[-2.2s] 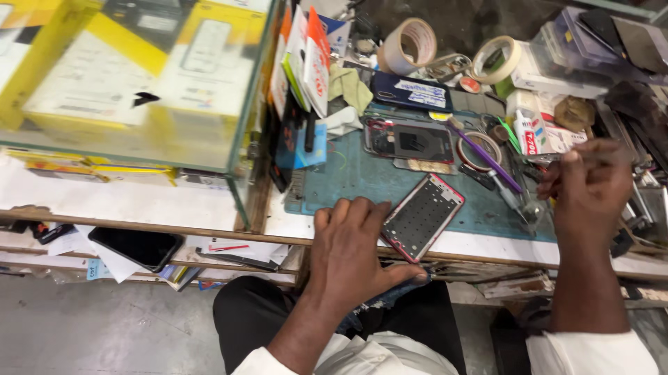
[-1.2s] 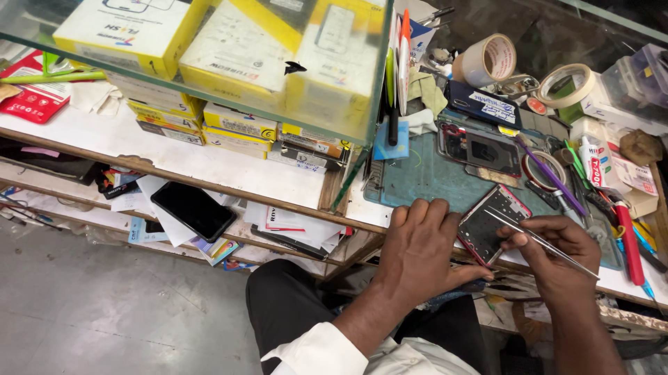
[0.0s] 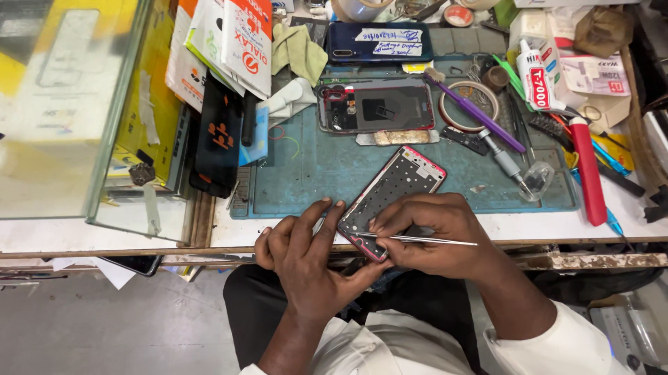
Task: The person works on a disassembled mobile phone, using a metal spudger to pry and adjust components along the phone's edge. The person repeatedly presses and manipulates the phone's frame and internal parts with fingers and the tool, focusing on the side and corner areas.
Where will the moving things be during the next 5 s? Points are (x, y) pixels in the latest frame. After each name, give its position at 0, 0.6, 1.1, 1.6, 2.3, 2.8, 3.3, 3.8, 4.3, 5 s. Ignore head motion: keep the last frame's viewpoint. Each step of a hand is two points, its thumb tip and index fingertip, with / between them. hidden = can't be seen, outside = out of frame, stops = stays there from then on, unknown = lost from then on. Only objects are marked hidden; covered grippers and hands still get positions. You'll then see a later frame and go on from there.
red-edged phone frame: (392, 201) (395, 155) (381, 123) (381, 102) (352, 77) (342, 58) (341, 53) (340, 50) (346, 50) (348, 46)
silver metal tweezers: (415, 239) (418, 193) (396, 174) (393, 156) (373, 123) (358, 103) (366, 95) (366, 88) (368, 90) (359, 96)
left hand: (392, 259)/(337, 204) (393, 211)/(345, 165) (375, 179)/(332, 139) (376, 161)/(332, 118) (349, 137)/(306, 92) (343, 124)/(298, 75) (341, 120)/(295, 70) (340, 118)/(295, 65) (345, 117)/(301, 67) (350, 113)/(304, 70)
right hand: (382, 245)/(389, 233) (385, 198)/(398, 192) (364, 173)/(372, 165) (361, 153)/(366, 142) (339, 126)/(349, 118) (327, 108)/(336, 100) (331, 102)/(344, 97) (332, 95)/(341, 88) (333, 96)/(347, 91) (322, 102)/(327, 86)

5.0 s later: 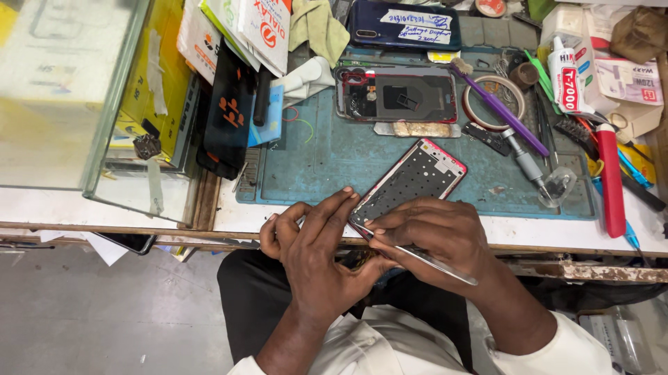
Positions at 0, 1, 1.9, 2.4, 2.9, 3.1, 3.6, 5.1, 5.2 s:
red-edged phone frame: (408, 193) (407, 185) (396, 155) (397, 149) (394, 149) (395, 142) (394, 151) (387, 144) (383, 142)
silver metal tweezers: (419, 255) (420, 239) (414, 216) (405, 212) (411, 210) (402, 209) (421, 192) (423, 174) (421, 170)
left hand: (401, 257)/(351, 198) (395, 244)/(341, 205) (385, 220)/(336, 190) (386, 218)/(336, 187) (385, 219)/(334, 187) (382, 211)/(335, 183) (391, 224)/(332, 172) (384, 226)/(318, 159) (370, 209)/(320, 161)
right hand: (373, 250)/(381, 236) (377, 238)/(386, 226) (369, 213)/(385, 208) (362, 206)/(372, 196) (366, 209)/(378, 199) (355, 202)/(370, 194) (378, 190)/(389, 178) (381, 170)/(375, 147) (377, 163)/(371, 138)

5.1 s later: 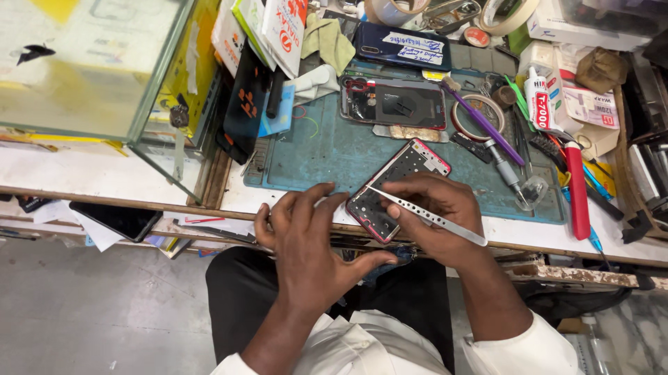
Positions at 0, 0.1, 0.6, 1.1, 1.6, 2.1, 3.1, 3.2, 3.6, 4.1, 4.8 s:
red-edged phone frame: (399, 190) (396, 188) (394, 182) (393, 178) (386, 174) (385, 168) (384, 164) (383, 164) (384, 165) (383, 161) (382, 158)
silver metal tweezers: (428, 216) (425, 212) (419, 199) (420, 194) (404, 196) (394, 183) (389, 195) (391, 196) (395, 196) (395, 196) (378, 195)
left hand: (395, 259)/(340, 199) (383, 244)/(341, 200) (333, 204)/(345, 198) (325, 183)/(331, 184) (379, 242)/(326, 181) (373, 228)/(325, 180) (371, 225)/(328, 186) (369, 226)/(328, 187) stops
right hand: (392, 210)/(388, 190) (389, 204)/(384, 183) (382, 196)/(376, 176) (383, 192)/(378, 170) (379, 198)/(374, 176) (371, 197)/(368, 186) (360, 205)/(366, 193) (360, 208)/(370, 197) (363, 209)/(374, 200) (362, 210)/(372, 201) (346, 199)/(357, 190)

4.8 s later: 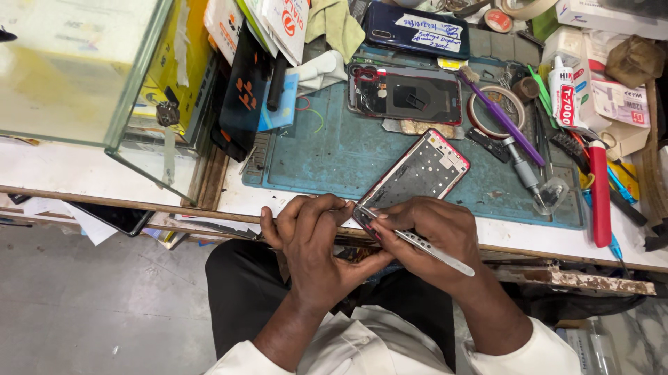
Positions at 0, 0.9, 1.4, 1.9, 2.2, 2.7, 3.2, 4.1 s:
red-edged phone frame: (412, 183) (384, 213) (376, 206) (358, 189) (358, 189) (358, 189) (349, 187) (345, 179)
silver metal tweezers: (419, 243) hidden hidden hidden hidden hidden (511, 152) (511, 152)
left hand: (394, 251)/(351, 210) (376, 289)/(312, 231) (365, 284)/(302, 223) (346, 278)/(292, 212) (330, 270)/(277, 204) (334, 267)/(276, 196) (345, 258)/(284, 196) (345, 248)/(289, 174)
right hand: (375, 230)/(387, 222) (521, 152)/(558, 156) (492, 215)/(492, 204) (478, 209)/(477, 196) (472, 203)/(477, 203) (447, 196)/(456, 183) (338, 195)/(333, 177) (334, 174)/(317, 167)

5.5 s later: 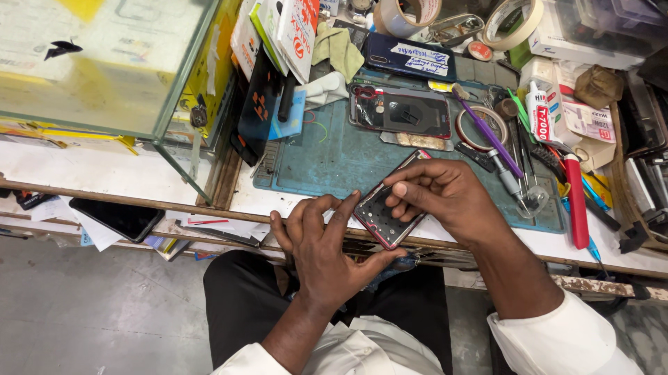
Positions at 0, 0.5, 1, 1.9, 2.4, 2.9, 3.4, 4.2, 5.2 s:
left hand: (404, 257)/(355, 195) (408, 266)/(356, 196) (410, 253)/(363, 194) (407, 243)/(361, 188) (407, 246)/(360, 190) (410, 250)/(364, 195) (410, 249)/(363, 194) (408, 249)/(357, 204) (404, 251)/(355, 204)
right hand: (400, 189)/(390, 183) (393, 206)/(382, 194) (387, 216)/(378, 207) (383, 213)/(376, 204) (372, 208)/(369, 199) (379, 219)/(377, 210) (373, 209)/(372, 202) (374, 213)/(371, 204) (367, 214)/(371, 208)

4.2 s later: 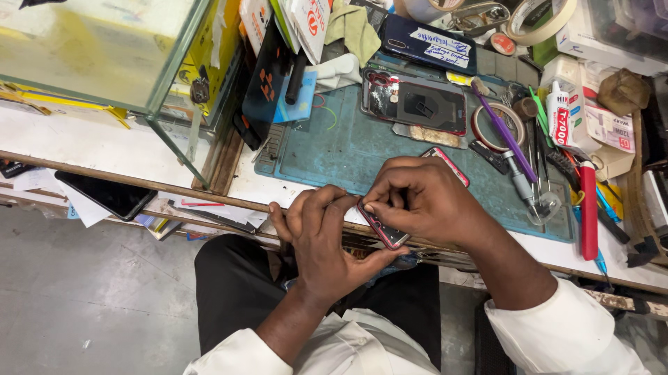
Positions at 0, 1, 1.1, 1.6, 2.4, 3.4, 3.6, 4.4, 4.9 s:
red-edged phone frame: (411, 198) (406, 199) (406, 199) (406, 201) (409, 208) stops
right hand: (372, 212)/(370, 201) (365, 212)/(370, 206) (365, 212)/(371, 207) (366, 210)/(374, 206) (372, 212)/(387, 210) (370, 228)/(370, 218) (373, 219)/(372, 212) (370, 222)/(369, 213) (380, 230)/(377, 221)

